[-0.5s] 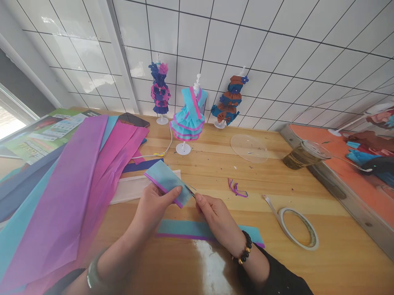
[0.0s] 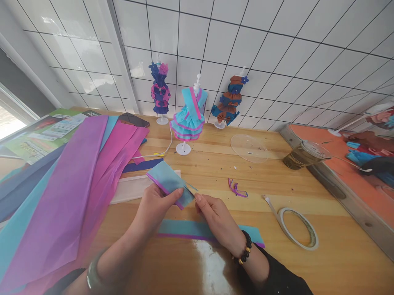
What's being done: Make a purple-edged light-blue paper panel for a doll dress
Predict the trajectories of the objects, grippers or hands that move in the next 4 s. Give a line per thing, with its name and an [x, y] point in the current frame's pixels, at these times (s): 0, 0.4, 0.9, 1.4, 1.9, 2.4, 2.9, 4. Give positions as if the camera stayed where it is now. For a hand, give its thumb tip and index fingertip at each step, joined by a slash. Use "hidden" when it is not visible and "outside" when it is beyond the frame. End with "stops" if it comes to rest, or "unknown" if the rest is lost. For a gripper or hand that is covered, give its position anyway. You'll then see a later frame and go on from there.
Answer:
short light-blue paper piece with purple edge: [171, 183] [173, 185] [173, 187] [174, 187] [176, 188] [179, 191] [180, 193] [183, 197]
left hand: [184, 189]/[183, 190] [187, 192]/[187, 192] [188, 193]/[188, 191] [188, 193]/[187, 192] [190, 196]/[189, 195] [192, 197]/[192, 197] [189, 188]/[191, 195] [190, 190]/[190, 198]

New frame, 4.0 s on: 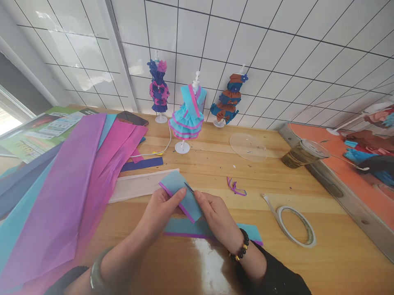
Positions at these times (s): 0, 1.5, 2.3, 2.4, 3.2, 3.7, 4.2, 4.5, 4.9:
short light-blue paper piece with purple edge: [182, 196] [186, 207] [188, 211] [189, 212] [190, 213] [191, 214] [193, 215] [191, 215] [187, 243]
yellow and black thread snips: [191, 190] [190, 192] [190, 191] [190, 191] [190, 192] [191, 191] [217, 181] [217, 178] [222, 182]
left hand: [189, 189]/[189, 197] [184, 187]/[184, 193] [187, 191]/[187, 199] [188, 191]/[187, 199] [190, 194]/[188, 202] [190, 194]/[188, 203] [192, 196]/[191, 201] [196, 205]/[194, 202] [204, 231]/[200, 236]
right hand: [197, 193]/[203, 211] [195, 194]/[203, 211] [196, 194]/[200, 212] [195, 194]/[200, 212] [195, 194]/[198, 212] [197, 192]/[197, 212] [215, 182]/[215, 182] [221, 184]/[220, 176] [192, 209]/[189, 189]

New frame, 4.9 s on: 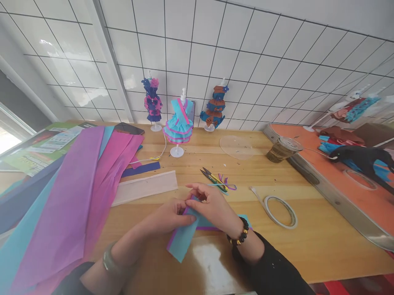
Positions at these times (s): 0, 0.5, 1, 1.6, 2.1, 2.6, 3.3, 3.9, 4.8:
short light-blue paper piece with purple edge: [185, 231] [194, 212] [189, 205] stops
long light-blue paper strip with purple edge: [204, 224] [204, 224] [204, 224] [192, 230] [196, 227] [204, 220] [207, 216] [208, 216] [198, 223]
left hand: [198, 219]/[196, 224] [191, 214]/[193, 219] [183, 203]/[181, 191] [165, 208]/[163, 201] [163, 227]/[160, 236] [167, 220]/[162, 236] [171, 217]/[163, 233] [171, 218]/[162, 233] [156, 218]/[145, 233]
right hand: [187, 201]/[185, 186] [212, 194]/[212, 183] [212, 212]/[205, 207] [216, 226]/[213, 231] [227, 229]/[216, 218] [238, 218]/[229, 203] [240, 205]/[236, 195] [240, 205]/[236, 194] [241, 219]/[233, 207]

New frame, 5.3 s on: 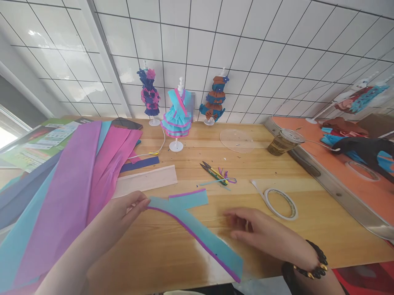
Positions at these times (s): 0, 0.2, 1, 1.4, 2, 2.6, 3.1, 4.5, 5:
short light-blue paper piece with purple edge: [190, 199] [190, 199] [190, 199] [191, 205] [206, 222] [185, 218] [169, 241] [159, 228] [159, 228]
long light-blue paper strip with purple edge: [197, 229] [206, 232] [174, 197] [172, 190] [186, 197] [179, 201] stops
left hand: [149, 201]/[144, 211] [165, 202]/[160, 213] [155, 216]/[158, 201] [150, 212]/[156, 202] [167, 207]/[177, 202] [165, 230]/[168, 200] [164, 240]/[162, 246] [136, 233]/[137, 209] [136, 234]/[138, 209]
right hand: [232, 236]/[222, 219] [200, 217]/[193, 201] [196, 172]/[197, 174] [202, 202]/[201, 204] [214, 217]/[211, 221] [188, 217]/[187, 219] [182, 231]/[184, 211] [178, 214]/[177, 205] [179, 212]/[178, 204]

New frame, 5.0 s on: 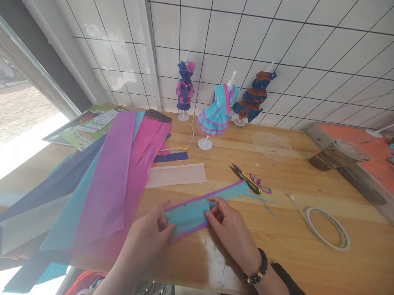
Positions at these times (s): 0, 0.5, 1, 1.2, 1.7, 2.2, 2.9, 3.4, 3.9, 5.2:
left hand: [168, 224]/[168, 200] [168, 224]/[170, 202] [168, 224]/[169, 203] [168, 224]/[169, 202] [169, 233]/[172, 225] [182, 251]/[186, 231] [182, 244]/[189, 231] [182, 242]/[190, 229] [146, 230]/[149, 214] [179, 242]/[182, 230]
right hand: [210, 212]/[207, 203] [210, 212]/[207, 202] [210, 212]/[207, 203] [210, 212]/[206, 203] [210, 211]/[206, 202] [210, 211]/[207, 203] [211, 211]/[208, 201] [198, 240]/[188, 227] [196, 240]/[189, 228] [203, 233]/[195, 223]

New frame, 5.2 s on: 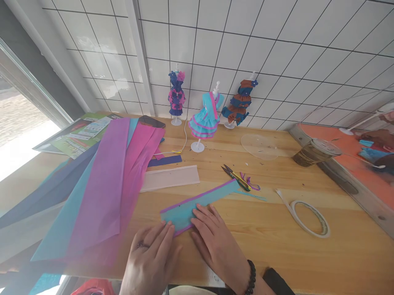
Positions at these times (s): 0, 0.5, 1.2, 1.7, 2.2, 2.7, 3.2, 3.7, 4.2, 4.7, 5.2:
roll of white double-sided tape: [310, 219] [310, 219] [310, 219] [310, 219] [310, 219] [310, 219] [310, 219] [309, 218] [267, 222] [250, 226] [257, 228]
left hand: [175, 241]/[177, 229] [174, 240]/[179, 232] [174, 239]/[180, 234] [174, 241]/[179, 236] [176, 240]/[181, 232] [170, 237]/[176, 234] [170, 237]/[176, 233] [166, 237]/[176, 233] [194, 244]/[204, 241] [202, 242]/[214, 246] [202, 244]/[212, 250]
right hand: [197, 231]/[189, 222] [202, 227]/[195, 220] [198, 232]/[189, 222] [200, 231]/[191, 224] [201, 232]/[192, 224] [200, 231]/[191, 224] [222, 222]/[213, 213] [296, 219]/[296, 219] [269, 251]/[263, 245] [254, 253]/[247, 251] [257, 254]/[250, 251]

